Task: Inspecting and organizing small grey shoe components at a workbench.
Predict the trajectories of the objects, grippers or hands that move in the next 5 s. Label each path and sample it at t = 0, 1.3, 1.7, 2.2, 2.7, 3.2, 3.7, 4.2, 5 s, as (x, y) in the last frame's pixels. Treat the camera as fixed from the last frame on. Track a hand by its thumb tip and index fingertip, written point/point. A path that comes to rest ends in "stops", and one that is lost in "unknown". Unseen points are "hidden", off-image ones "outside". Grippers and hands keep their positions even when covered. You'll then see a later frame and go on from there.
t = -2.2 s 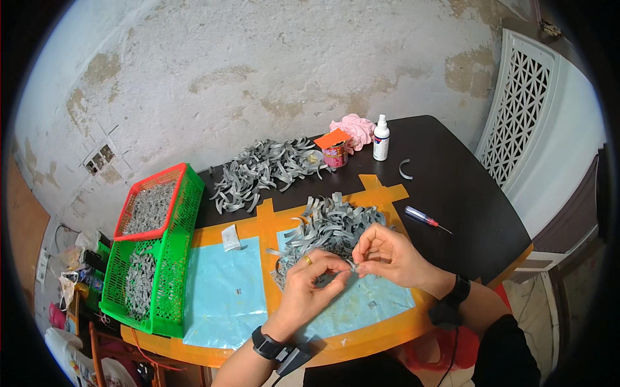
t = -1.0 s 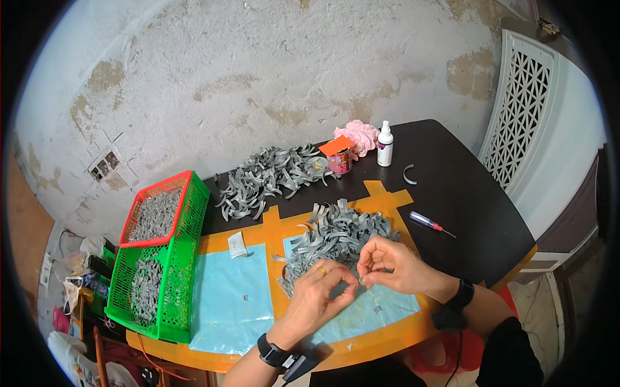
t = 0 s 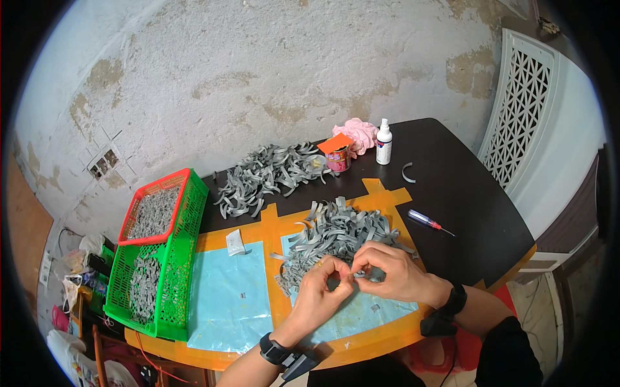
small grey strap piece: (357, 275) (351, 271) (350, 267) (352, 272) (334, 264) (143, 274) hidden hidden hidden
small grey strap piece: hidden hidden hidden hidden hidden hidden (363, 240) (348, 258) (347, 272)
left hand: (352, 279)/(347, 276) (350, 272)/(349, 268) (346, 270)/(346, 267) (349, 275)/(346, 271) (326, 260)/(324, 262) (137, 267)/(139, 266) (314, 302)/(305, 292) (336, 264)/(335, 261) (340, 267)/(342, 268)
right hand: (361, 280)/(359, 270) (359, 276)/(356, 269) (357, 271)/(351, 266) (360, 274)/(355, 269) (357, 265)/(354, 262) (343, 288)/(331, 286) (370, 246)/(367, 240) (361, 258)/(360, 254) (356, 276)/(356, 270)

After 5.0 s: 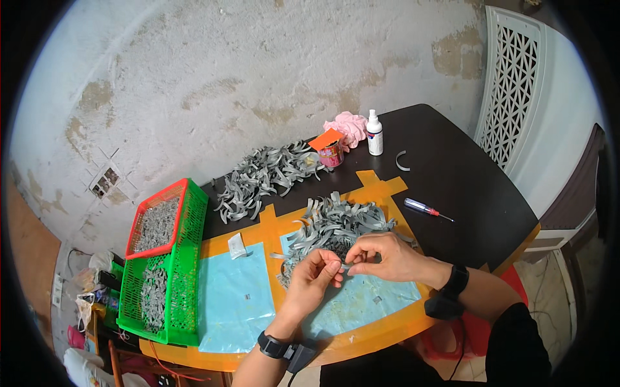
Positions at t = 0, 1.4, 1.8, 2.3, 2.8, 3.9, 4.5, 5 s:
left hand: (339, 262)/(341, 262) (339, 261)/(343, 252) (345, 267)/(343, 259) (348, 271)/(343, 263) (351, 277)/(349, 266) (353, 277)/(351, 262) (340, 263)/(336, 255) (343, 267)/(341, 260)

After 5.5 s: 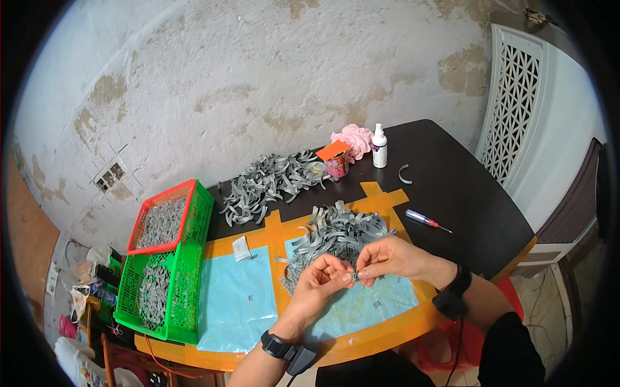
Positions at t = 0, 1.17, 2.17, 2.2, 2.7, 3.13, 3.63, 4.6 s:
small grey strap piece: (355, 276) (355, 277) (361, 279) (362, 279) (346, 269) (342, 265) (351, 265) (348, 267)

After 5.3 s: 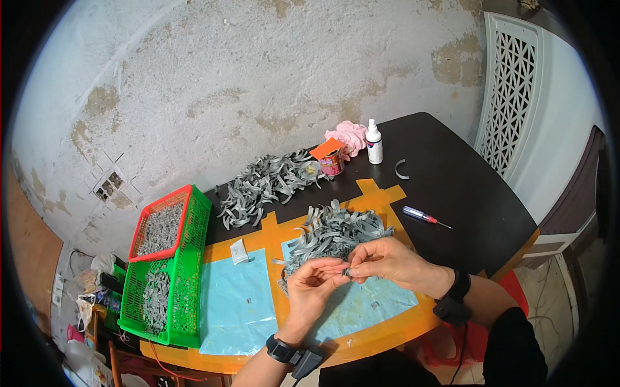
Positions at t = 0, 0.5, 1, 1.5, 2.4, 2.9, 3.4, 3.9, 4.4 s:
left hand: (348, 278)/(338, 260) (348, 279)/(341, 260) (349, 278)/(344, 262) (346, 276)/(346, 265) (352, 286)/(351, 272) (354, 290)/(351, 278) (352, 283)/(350, 271) stops
right hand: (356, 270)/(353, 270) (357, 271)/(358, 265) (355, 271)/(356, 262) (359, 271)/(359, 257) (358, 276)/(356, 262) (358, 282)/(358, 264) (358, 275)/(355, 261) (357, 277)/(353, 265) (357, 276)/(360, 264)

